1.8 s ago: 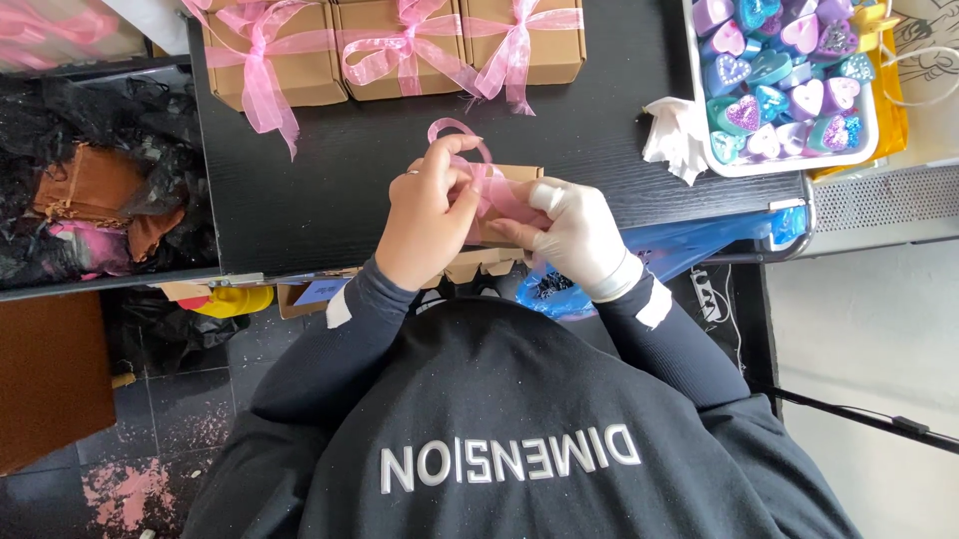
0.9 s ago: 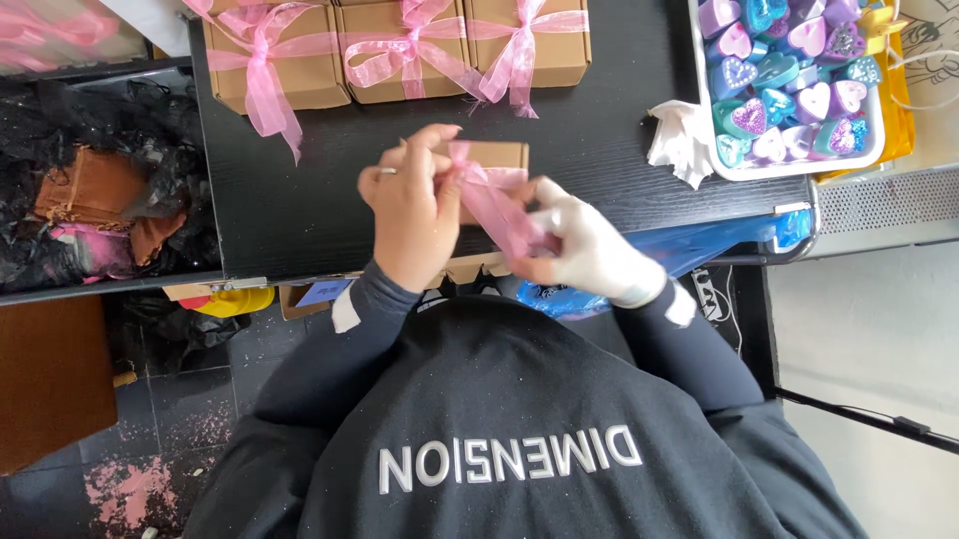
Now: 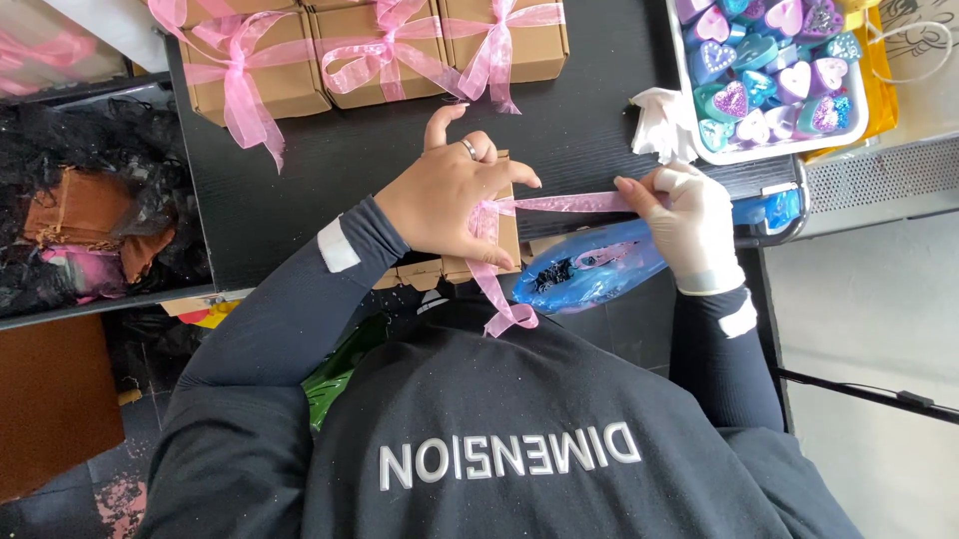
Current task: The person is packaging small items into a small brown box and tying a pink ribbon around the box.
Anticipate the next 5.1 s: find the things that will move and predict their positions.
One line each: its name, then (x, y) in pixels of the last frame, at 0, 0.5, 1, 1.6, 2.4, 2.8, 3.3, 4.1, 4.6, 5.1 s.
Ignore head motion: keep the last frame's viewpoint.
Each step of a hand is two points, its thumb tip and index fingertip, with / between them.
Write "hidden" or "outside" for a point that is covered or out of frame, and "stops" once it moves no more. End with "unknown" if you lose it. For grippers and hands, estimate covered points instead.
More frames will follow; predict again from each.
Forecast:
sheer pink ribbon: (491, 217) (493, 240) (492, 215) (494, 219) (495, 211) (493, 214) (500, 215) (502, 203) (504, 199) (509, 208)
left hand: (513, 273)/(534, 181) (519, 279)/(540, 186) (482, 266)/(443, 220) (420, 236)/(419, 246) (465, 238)/(447, 225) (461, 279)/(456, 271) (486, 225)/(509, 210) (502, 210)/(512, 203) (494, 207)/(502, 191) (500, 221)/(500, 178)
right hand: (615, 193)/(629, 201) (508, 225)/(527, 162) (517, 216)/(524, 158) (531, 230)/(505, 220) (541, 230)/(505, 213) (542, 231)/(511, 217) (536, 229)/(528, 227) (529, 197)/(530, 190) (544, 200)/(539, 178) (521, 185)/(509, 142)

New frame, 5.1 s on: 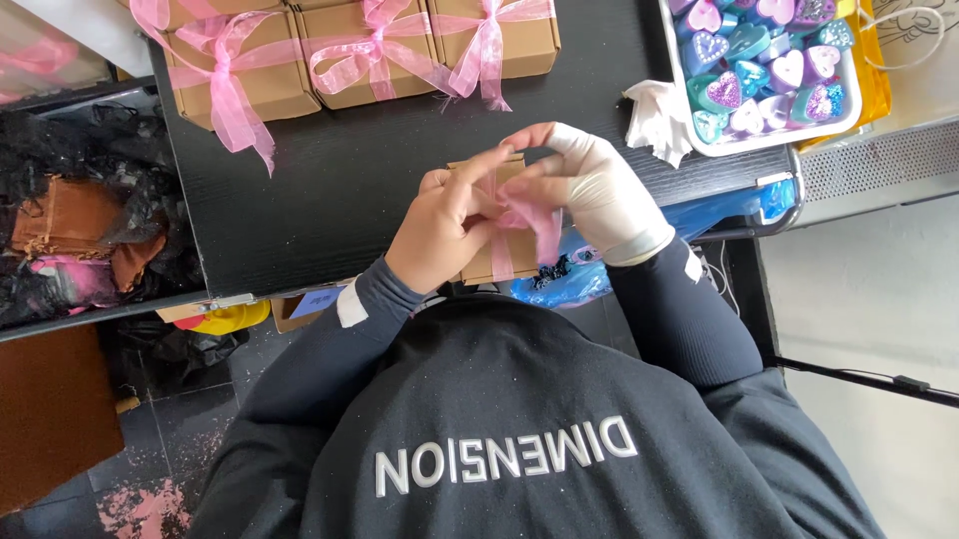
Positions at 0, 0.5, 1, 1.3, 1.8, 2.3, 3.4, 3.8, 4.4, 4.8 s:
small brown cardboard box: (493, 220) (486, 198) (492, 224) (494, 227) (494, 227) (489, 224) (512, 206) (500, 217) outside outside
sheer pink ribbon: (509, 210) (487, 225) (497, 227) (498, 227) (497, 220) (499, 222) (508, 218) (509, 227) outside outside
left hand: (500, 223)/(499, 179) (504, 215)/(509, 172) (503, 215)/(510, 212) (499, 221)/(507, 217) (504, 213)/(501, 169) (486, 222)/(472, 150) (460, 255)/(458, 249) (379, 233)/(373, 223) (382, 237)/(369, 228) (376, 229)/(365, 219)
right hand: (521, 186)/(508, 144) (482, 258)/(503, 220) (530, 221)/(565, 182) (515, 208)/(552, 177) (509, 244)/(513, 190) (527, 208)/(538, 213) (495, 263)/(536, 154) (531, 267)/(499, 159) outside outside

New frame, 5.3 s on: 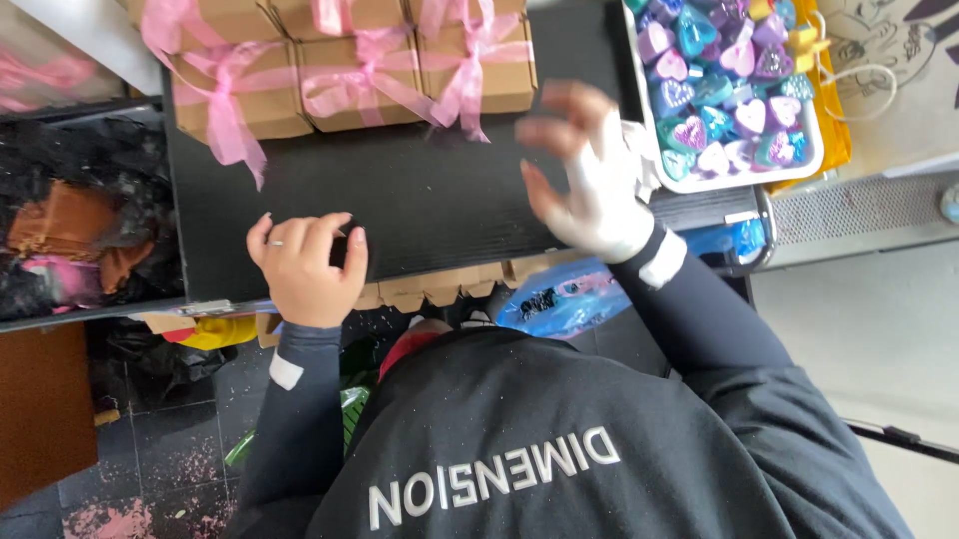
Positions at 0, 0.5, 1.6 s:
blue plastic bag: (577, 296) (648, 279) (653, 240)
left hand: (358, 231)/(349, 224) (425, 294)/(427, 291) (473, 251)/(440, 245)
right hand: (534, 171)/(531, 132) (544, 295)/(548, 281) (574, 297)/(580, 284)

